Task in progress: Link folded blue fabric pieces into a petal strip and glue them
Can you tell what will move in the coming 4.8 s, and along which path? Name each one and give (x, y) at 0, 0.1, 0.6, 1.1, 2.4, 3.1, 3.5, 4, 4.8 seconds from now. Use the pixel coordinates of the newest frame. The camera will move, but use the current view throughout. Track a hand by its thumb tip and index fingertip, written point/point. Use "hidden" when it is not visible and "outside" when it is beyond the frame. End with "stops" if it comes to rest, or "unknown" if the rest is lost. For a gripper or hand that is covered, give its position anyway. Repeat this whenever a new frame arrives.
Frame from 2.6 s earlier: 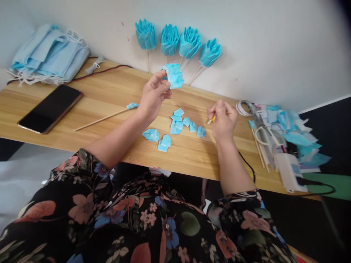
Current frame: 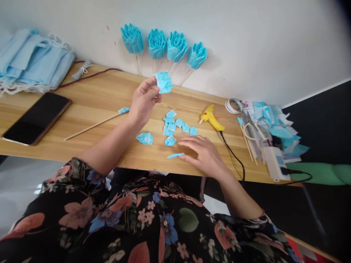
blue fabric petal strip: (164, 83) (163, 82) (163, 81) (161, 81) (172, 86) (180, 95) (181, 97) (181, 98) (184, 102)
folded blue fabric petal: (175, 156) (179, 147) (183, 140) (186, 144) stops
folded blue fabric petal: (194, 131) (194, 131) (194, 131) (194, 131) (186, 112) (181, 109) (181, 108) (181, 109) hidden
left hand: (160, 86)/(158, 80) (160, 86)/(158, 80) (160, 84)/(157, 77) (159, 84)/(157, 78) (171, 96)/(167, 85) (178, 103)/(174, 92) (178, 104)/(175, 93) (179, 104)/(176, 94) (181, 106)/(179, 99)
right hand: (178, 154)/(177, 145) (181, 145)/(184, 142) (192, 146)/(187, 142) (190, 139)/(190, 139) (190, 109)/(190, 109) (188, 110)/(188, 109) (186, 110)/(186, 105) (186, 109)/(182, 105) (186, 110)/(184, 112)

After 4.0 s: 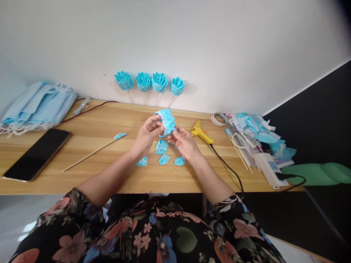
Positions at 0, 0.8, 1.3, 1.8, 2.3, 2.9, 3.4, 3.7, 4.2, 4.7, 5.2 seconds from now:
blue fabric petal strip: (167, 121) (170, 125) (169, 126) (170, 127) (170, 129) (171, 128) (171, 131) (170, 131) (171, 131) (164, 127) (161, 122)
left hand: (165, 127)/(163, 119) (167, 129)/(166, 123) (168, 131)/(164, 124) (167, 132)/(164, 123) (167, 129)/(166, 124) (170, 133)/(167, 124) (166, 125)/(167, 131) (168, 130)/(164, 136) (170, 131)/(166, 137) (153, 113)/(164, 123) (161, 121)/(160, 120)
right hand: (172, 131)/(169, 127) (172, 131)/(172, 133) (171, 131)/(170, 133) (170, 132)/(172, 137) (171, 132)/(174, 136) (169, 134)/(169, 136) (171, 133)/(171, 135) (170, 133)/(171, 137) (172, 132)/(173, 137) (168, 137)/(170, 141) (166, 136)/(165, 137)

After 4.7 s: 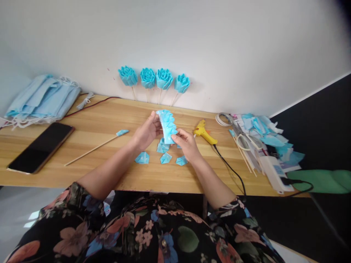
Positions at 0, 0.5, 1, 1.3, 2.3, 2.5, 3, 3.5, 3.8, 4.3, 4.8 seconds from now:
blue fabric petal strip: (168, 126) (164, 120) (169, 123) (170, 124) (171, 127) (170, 128) (172, 132) stops
left hand: (157, 110)/(167, 121) (164, 119)/(164, 118) (172, 131)/(171, 119) (173, 132)/(171, 119) (170, 125)/(169, 127) (165, 119)/(163, 127) (167, 122)/(165, 131) (162, 116)/(164, 125) (165, 121)/(164, 129) (168, 122)/(166, 133) (171, 127)/(165, 135)
right hand: (171, 135)/(173, 140) (169, 134)/(168, 136) (171, 133)/(174, 139) (173, 131)/(172, 132) (173, 132)/(175, 136) (172, 133)/(175, 139) (172, 133)/(172, 139) (173, 132)/(178, 144) (172, 133)/(177, 144) (172, 133)/(178, 144) (178, 129)/(180, 142)

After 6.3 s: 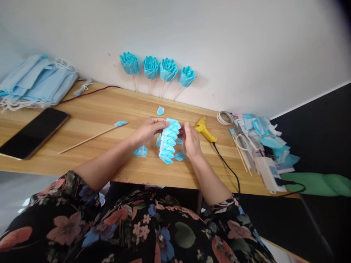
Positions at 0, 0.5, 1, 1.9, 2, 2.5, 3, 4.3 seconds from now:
left hand: (171, 124)/(169, 130) (173, 128)/(171, 134) (175, 129)/(169, 135) (175, 123)/(167, 134) (174, 121)/(167, 133) (173, 124)/(168, 129) (172, 116)/(166, 129) (174, 126)/(167, 129)
right hand: (187, 121)/(175, 131) (183, 121)/(178, 133) (178, 123)/(179, 134) (177, 124)/(177, 118) (177, 125)/(178, 118) (181, 120)/(179, 113) (173, 126)/(175, 115) (181, 122)/(178, 113)

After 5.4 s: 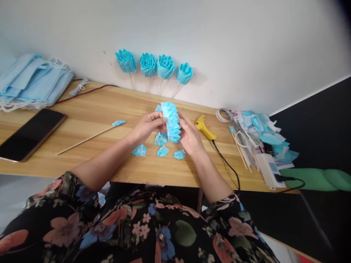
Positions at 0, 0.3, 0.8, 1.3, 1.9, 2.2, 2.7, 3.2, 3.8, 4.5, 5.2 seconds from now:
left hand: (170, 119)/(163, 124) (175, 124)/(168, 127) (174, 127)/(168, 130) (174, 122)/(167, 127) (169, 117)/(162, 123) (175, 125)/(167, 127) (174, 127)/(168, 129) (176, 126)/(167, 129) (172, 120)/(165, 128) (173, 123)/(166, 129) (171, 122)/(164, 125)
right hand: (179, 120)/(173, 112) (175, 123)/(174, 112) (175, 123)/(170, 118) (173, 125)/(173, 114) (176, 121)/(173, 111) (173, 124)/(173, 111) (172, 125)/(176, 108) (173, 122)/(180, 106) (177, 121)/(176, 128) (180, 119)/(178, 128) (178, 119)/(175, 130)

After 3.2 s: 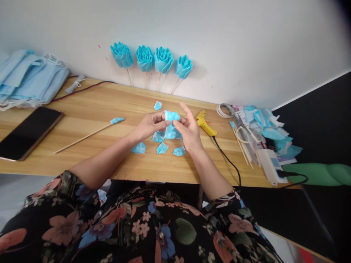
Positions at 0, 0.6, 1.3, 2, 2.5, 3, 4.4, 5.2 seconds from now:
blue fabric petal strip: (172, 123) (172, 122) (173, 123) (171, 121) (172, 117) (172, 119) (170, 115) (169, 116)
left hand: (175, 122)/(166, 126) (171, 116)/(164, 125) (172, 119)/(165, 126) (170, 118)/(163, 122) (173, 120)/(166, 124) (173, 127)/(164, 127) (172, 118)/(164, 124) (172, 121)/(163, 124)
right hand: (172, 118)/(179, 102) (176, 117)/(176, 124) (180, 114)/(177, 124) (177, 115)/(174, 126) (174, 118)/(174, 125) (171, 120)/(171, 126) (180, 115)/(175, 123) (169, 121)/(172, 126)

